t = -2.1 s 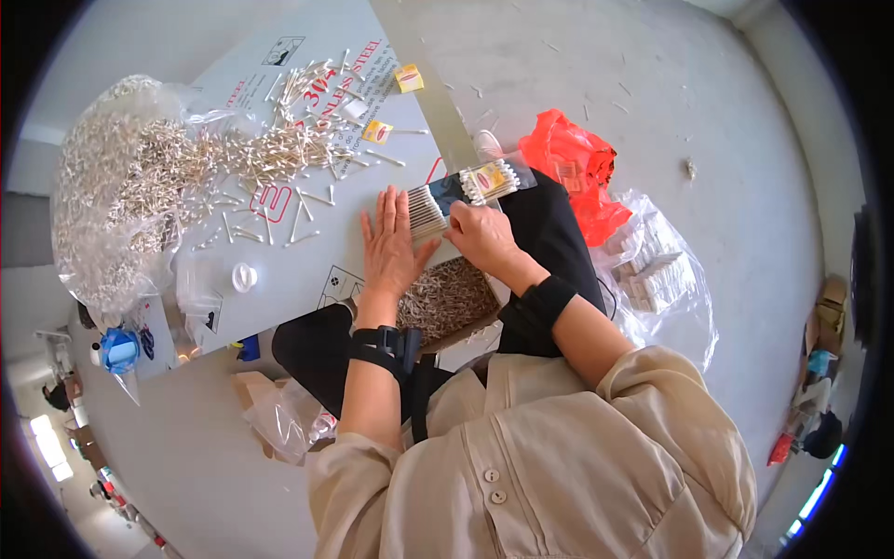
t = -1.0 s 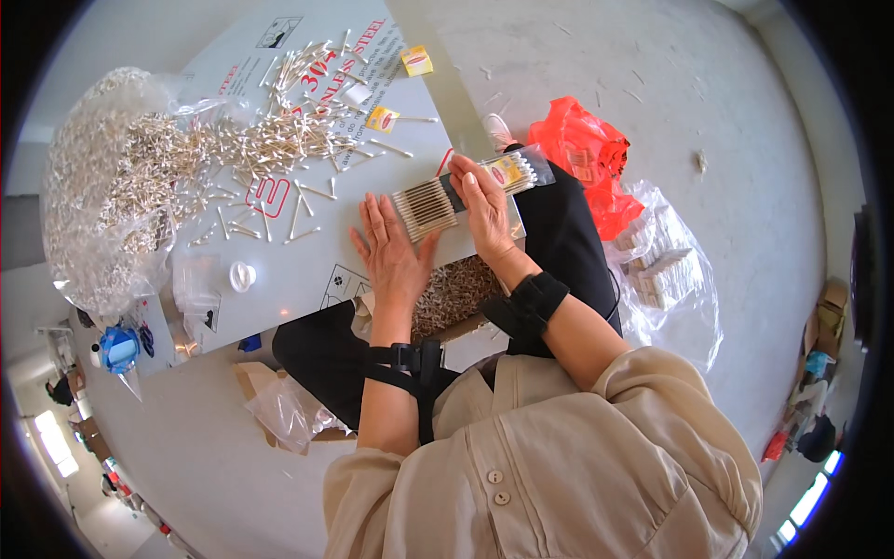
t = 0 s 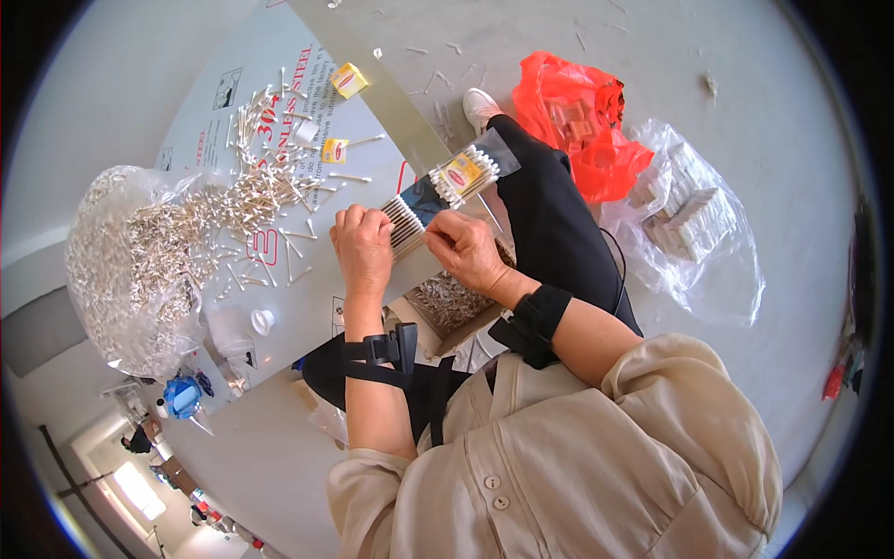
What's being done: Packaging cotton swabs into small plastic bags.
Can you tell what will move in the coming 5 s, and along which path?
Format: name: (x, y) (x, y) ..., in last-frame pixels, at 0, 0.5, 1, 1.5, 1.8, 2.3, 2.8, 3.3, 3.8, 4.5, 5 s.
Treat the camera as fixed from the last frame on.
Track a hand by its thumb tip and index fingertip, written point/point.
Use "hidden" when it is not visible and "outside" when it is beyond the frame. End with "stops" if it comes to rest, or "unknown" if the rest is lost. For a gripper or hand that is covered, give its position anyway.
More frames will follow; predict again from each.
left hand: (390, 227)/(386, 223) (384, 228)/(380, 225) (378, 246)/(379, 240) (388, 270)/(386, 259) (368, 211)/(365, 194) (377, 208)/(381, 201) (335, 235)/(329, 210) (349, 231)/(339, 206) (351, 226)/(337, 204) (436, 245)/(386, 206) (444, 247)/(393, 207)
right hand: (429, 237)/(440, 237) (425, 236)/(437, 237) (428, 224)/(435, 226) (431, 223)/(438, 225) (433, 248)/(439, 246) (430, 247)/(437, 243) (415, 212)/(408, 189) (412, 192)/(403, 171) (400, 171)/(394, 157) (436, 208)/(433, 201) (438, 220)/(441, 220)

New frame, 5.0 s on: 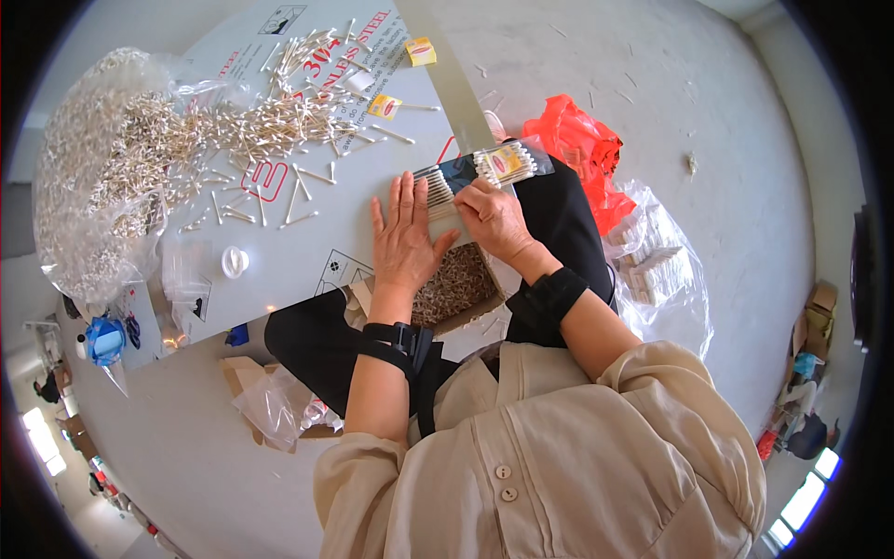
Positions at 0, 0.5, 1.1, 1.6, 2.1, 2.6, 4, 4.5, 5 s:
row of cotton swabs: (434, 194) (435, 195) (435, 197) (435, 196) (434, 197) (435, 199) (435, 196) (446, 186) (458, 181)
single cotton swab: hidden hidden hidden hidden hidden (431, 169) (407, 156) stops
right hand: (461, 202)/(462, 203) (458, 199)/(458, 196) (459, 207)/(456, 201) (456, 199)/(454, 192) (454, 193)/(450, 183) (448, 179)/(448, 173) (455, 215)/(435, 185) (468, 205)/(450, 178) (491, 188)/(493, 144)

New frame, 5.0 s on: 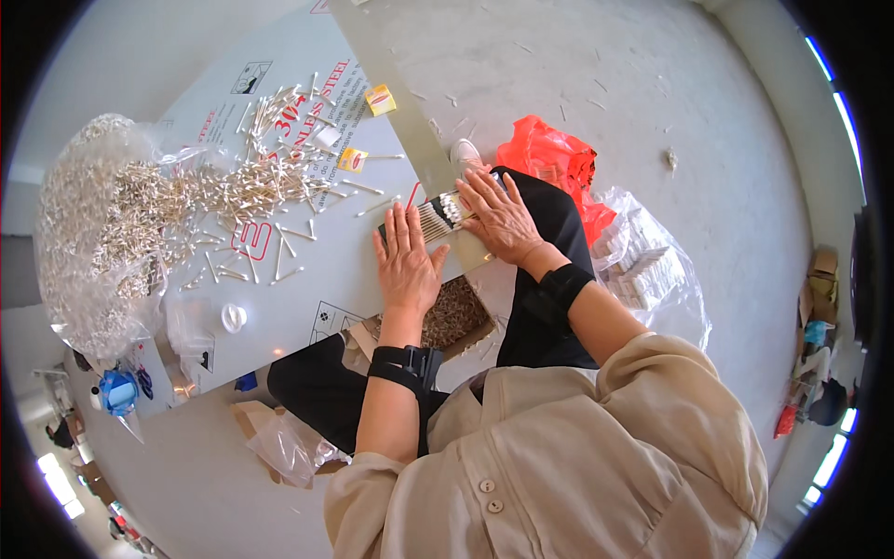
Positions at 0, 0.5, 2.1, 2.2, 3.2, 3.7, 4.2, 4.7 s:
single cotton swab: (379, 205) (379, 205) (379, 206) (379, 206) (377, 241) (376, 241) (374, 243) (374, 249)
left hand: (442, 245)/(410, 206) (461, 235)/(428, 195) (292, 288)/(278, 272) (294, 285)/(281, 270) (318, 209)/(311, 216) (369, 312)/(364, 316) (290, 280)/(277, 270) (345, 252)/(341, 248)
right hand: (463, 223)/(460, 181) (460, 224)/(453, 186) (406, 217)/(401, 201) (402, 214)/(398, 198) (395, 231)/(396, 228) (394, 231)/(396, 227) (395, 233)/(395, 229) (395, 242)/(397, 239)

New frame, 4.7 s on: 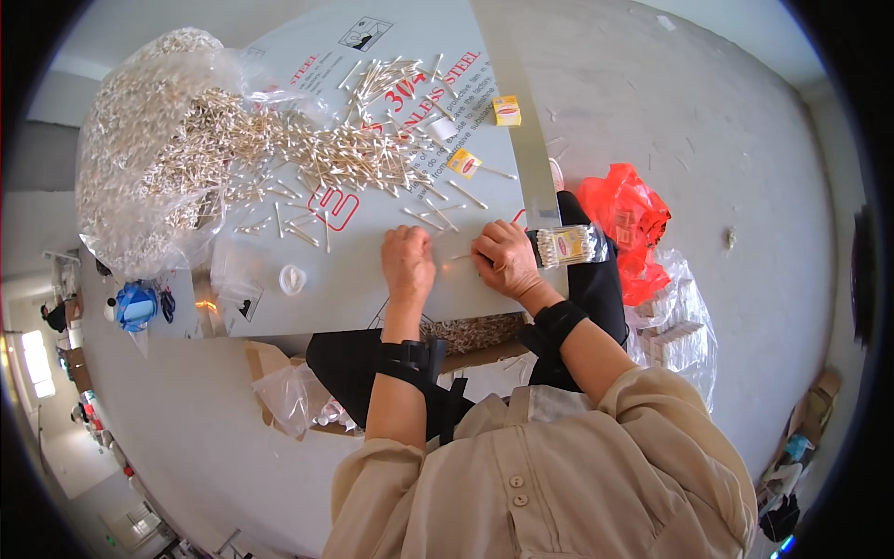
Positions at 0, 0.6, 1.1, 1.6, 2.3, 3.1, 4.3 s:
bunch of cotton swabs: hidden (476, 248) (476, 245) (462, 252) (457, 253) (458, 244) (453, 237)
left hand: (424, 245)/(423, 242) (458, 231)/(457, 230) (459, 227)/(460, 226) (436, 200)/(423, 205) (433, 184)/(434, 180) (391, 195)/(394, 181) (416, 195)/(422, 186)
right hand: (480, 255)/(483, 253) (478, 254)/(486, 249) (489, 234)/(492, 222) (477, 245)/(484, 236) (478, 246)/(484, 240) (482, 246)/(490, 232) (466, 217)/(465, 214)

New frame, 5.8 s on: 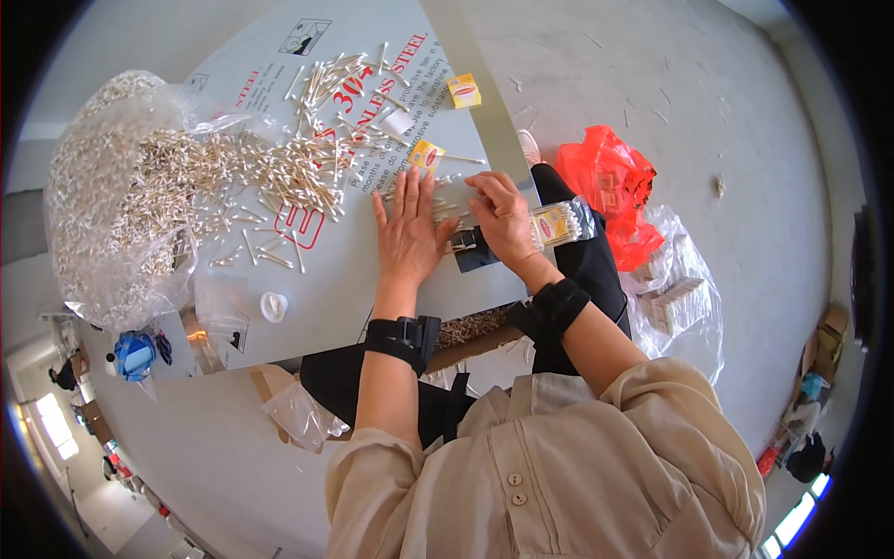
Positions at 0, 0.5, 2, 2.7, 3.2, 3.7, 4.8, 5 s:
bunch of cotton swabs: (443, 219) (440, 210) (441, 222) (444, 221) (456, 239) (460, 245) (469, 244) (470, 243)
left hand: (448, 219)/(426, 175) (450, 229)/(416, 184) (391, 196)/(377, 171) (407, 212)/(395, 190) (462, 271)/(441, 231) (467, 268)/(436, 231) (458, 257)/(432, 224) (473, 278)/(451, 238)
right hand: (473, 203)/(468, 188) (457, 202)/(450, 196) (450, 176)/(442, 159) (473, 190)/(467, 177) (487, 238)/(481, 227) (488, 278)/(486, 264) (493, 219)/(487, 200) (492, 243)/(487, 230)

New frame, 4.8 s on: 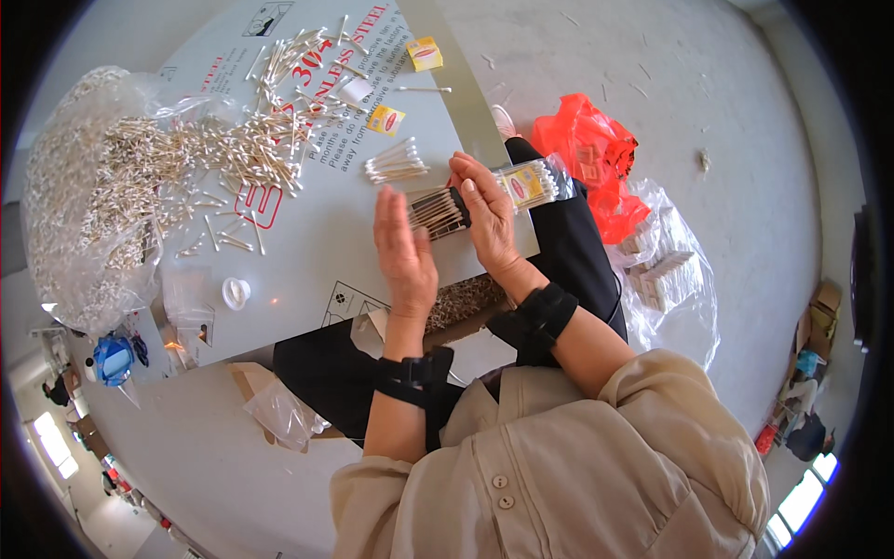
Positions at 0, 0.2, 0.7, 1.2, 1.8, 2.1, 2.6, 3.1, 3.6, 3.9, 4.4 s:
left hand: (423, 227)/(393, 193) (443, 251)/(417, 208) (448, 263)/(416, 217) (406, 198)/(395, 172) (397, 207)/(380, 176) (415, 218)/(388, 186) (446, 224)/(413, 183) (390, 211)/(373, 179) (368, 208)/(366, 179) (372, 202)/(372, 172) (369, 220)/(356, 192)
right hand: (460, 184)/(453, 165) (460, 211)/(454, 196) (462, 226)/(460, 221) (451, 181)/(443, 160) (454, 190)/(445, 166) (462, 217)/(453, 204) (459, 216)/(462, 209) (454, 185)/(446, 166) (455, 171)/(447, 152) (443, 185)/(436, 166) (459, 172)/(452, 160)

